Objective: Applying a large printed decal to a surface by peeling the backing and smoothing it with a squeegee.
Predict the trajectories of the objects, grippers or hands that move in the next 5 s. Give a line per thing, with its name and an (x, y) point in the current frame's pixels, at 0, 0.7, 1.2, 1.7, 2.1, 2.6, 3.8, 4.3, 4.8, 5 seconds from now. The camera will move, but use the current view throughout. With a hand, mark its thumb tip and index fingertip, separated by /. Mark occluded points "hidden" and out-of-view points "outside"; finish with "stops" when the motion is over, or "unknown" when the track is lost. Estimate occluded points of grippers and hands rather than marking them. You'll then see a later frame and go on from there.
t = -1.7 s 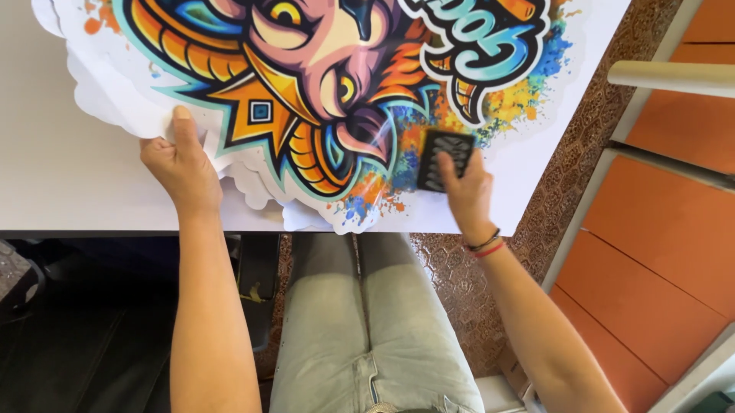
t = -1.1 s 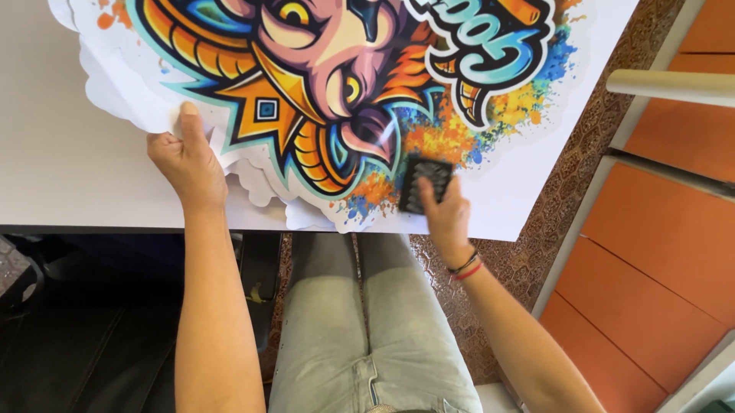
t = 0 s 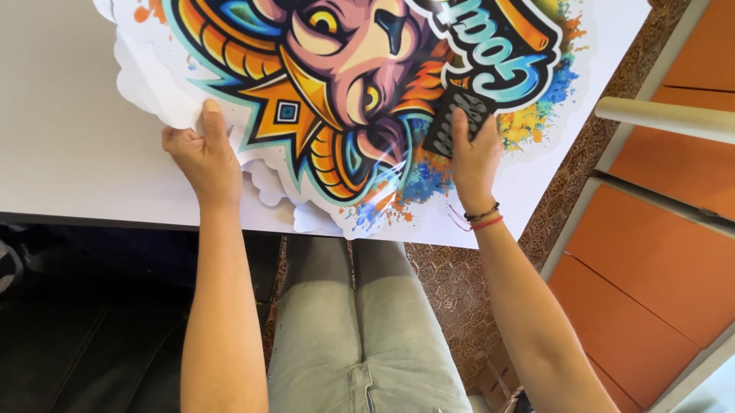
black squeegee: (459, 122) (453, 89) (467, 75) (490, 60) (492, 37) outside outside outside outside (465, 51)
large colorful goat decal: (350, 67) (351, 65) (349, 55) (348, 49) (340, 44) (344, 48) stops
left hand: (212, 102)/(215, 113) (213, 102)/(221, 114) (219, 106)/(227, 120) (216, 106)/(219, 112) (218, 109)/(211, 107) (220, 121)/(224, 131) (227, 128)/(232, 134) (229, 125)/(215, 127) (226, 122)/(221, 126) (223, 119)/(220, 124)
right hand: (458, 109)/(470, 121) (453, 76)/(466, 100) (470, 63)/(478, 86) (498, 44)/(503, 66) (504, 26)/(505, 47) outside/(496, 0) outside outside outside (455, 42)/(476, 52)

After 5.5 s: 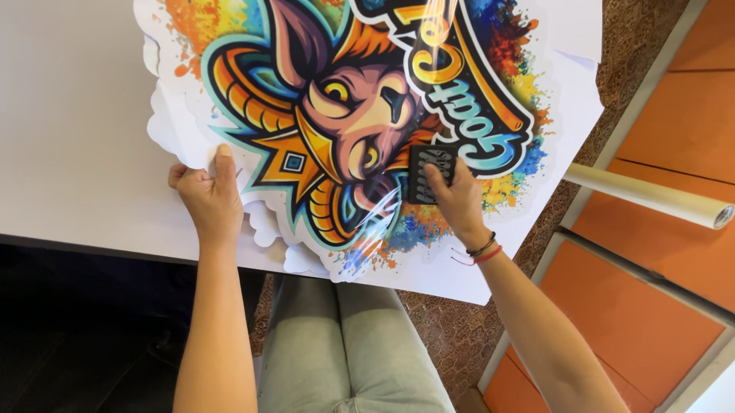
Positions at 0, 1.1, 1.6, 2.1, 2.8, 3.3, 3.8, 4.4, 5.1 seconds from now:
black squeegee: (433, 173) (417, 212) (439, 195) (468, 178) stops
large colorful goat decal: (351, 106) (348, 110) (347, 110) (352, 119) (353, 120) (351, 120) (351, 127) (364, 138) (439, 149)
left hand: (224, 150)/(226, 159) (221, 145)/(225, 159) (221, 145)/(224, 157) (229, 144)/(233, 144) (228, 145)/(241, 174) (223, 141)/(234, 177) (239, 160)/(236, 147) (314, 212)/(313, 209) (411, 258)/(396, 261)
right hand: (425, 165)/(440, 175) (404, 207)/(423, 212) (440, 185)/(446, 199) (411, 203)/(417, 177) (385, 243)/(386, 216) (385, 272)/(383, 247) (385, 271)/(386, 246) (378, 269)/(392, 240) (374, 279)/(390, 241)

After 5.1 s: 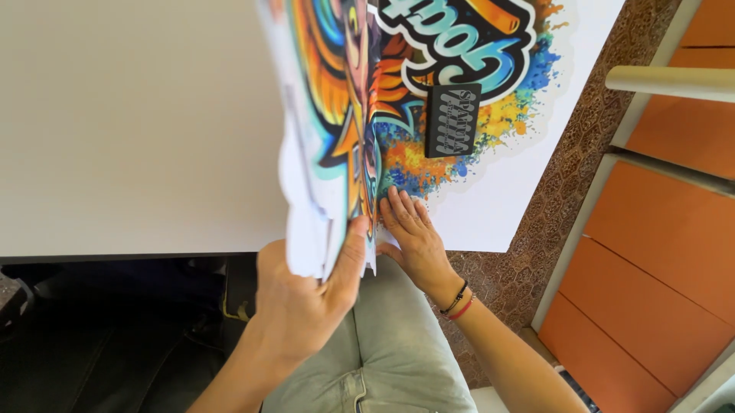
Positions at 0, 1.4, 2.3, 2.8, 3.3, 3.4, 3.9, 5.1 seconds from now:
large colorful goat decal: (373, 86) (298, 83) stops
left hand: (361, 229)/(345, 235) (202, 161)/(197, 157) (195, 159)/(194, 167) (200, 160)/(195, 158) (197, 159)/(197, 168) stops
right hand: (374, 245)/(382, 202) (377, 192)/(372, 159) (401, 248)/(389, 224) (377, 245)/(366, 219) (389, 250)/(375, 226) (393, 207)/(384, 175) (371, 238)/(361, 211) (372, 256)/(359, 230)

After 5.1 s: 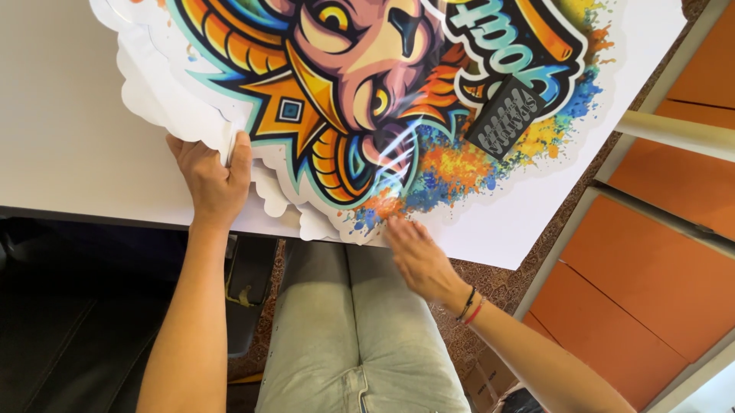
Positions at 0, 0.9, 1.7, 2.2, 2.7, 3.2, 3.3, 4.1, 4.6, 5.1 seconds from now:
left hand: (243, 130)/(240, 138) (244, 130)/(240, 137) (245, 128)/(242, 143) (244, 135)/(243, 155) (249, 134)/(242, 157) (248, 136)/(244, 155) (248, 136)/(243, 156) (251, 134)/(244, 155) (246, 133)/(238, 155) (251, 134)/(245, 156)
right hand: (393, 254)/(383, 227) (397, 248)/(386, 223) (409, 173)/(418, 137) (429, 121)/(437, 81) (426, 166)/(436, 132) (418, 166)/(424, 133) (420, 144)/(428, 109) (431, 142)/(438, 108) (449, 116)/(452, 147) (430, 113)/(450, 148)

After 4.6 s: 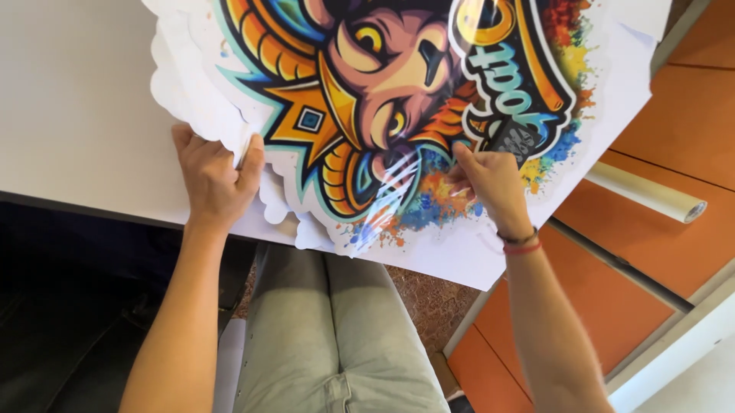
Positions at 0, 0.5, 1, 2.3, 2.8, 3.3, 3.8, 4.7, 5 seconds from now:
large colorful goat decal: (381, 78) (386, 81) (388, 83) (387, 77) (386, 66) (381, 59) (382, 54) stops
right hand: (456, 144)/(453, 172) (440, 139)/(452, 174) (447, 145)/(454, 172) (462, 91)/(462, 126) outside unknown

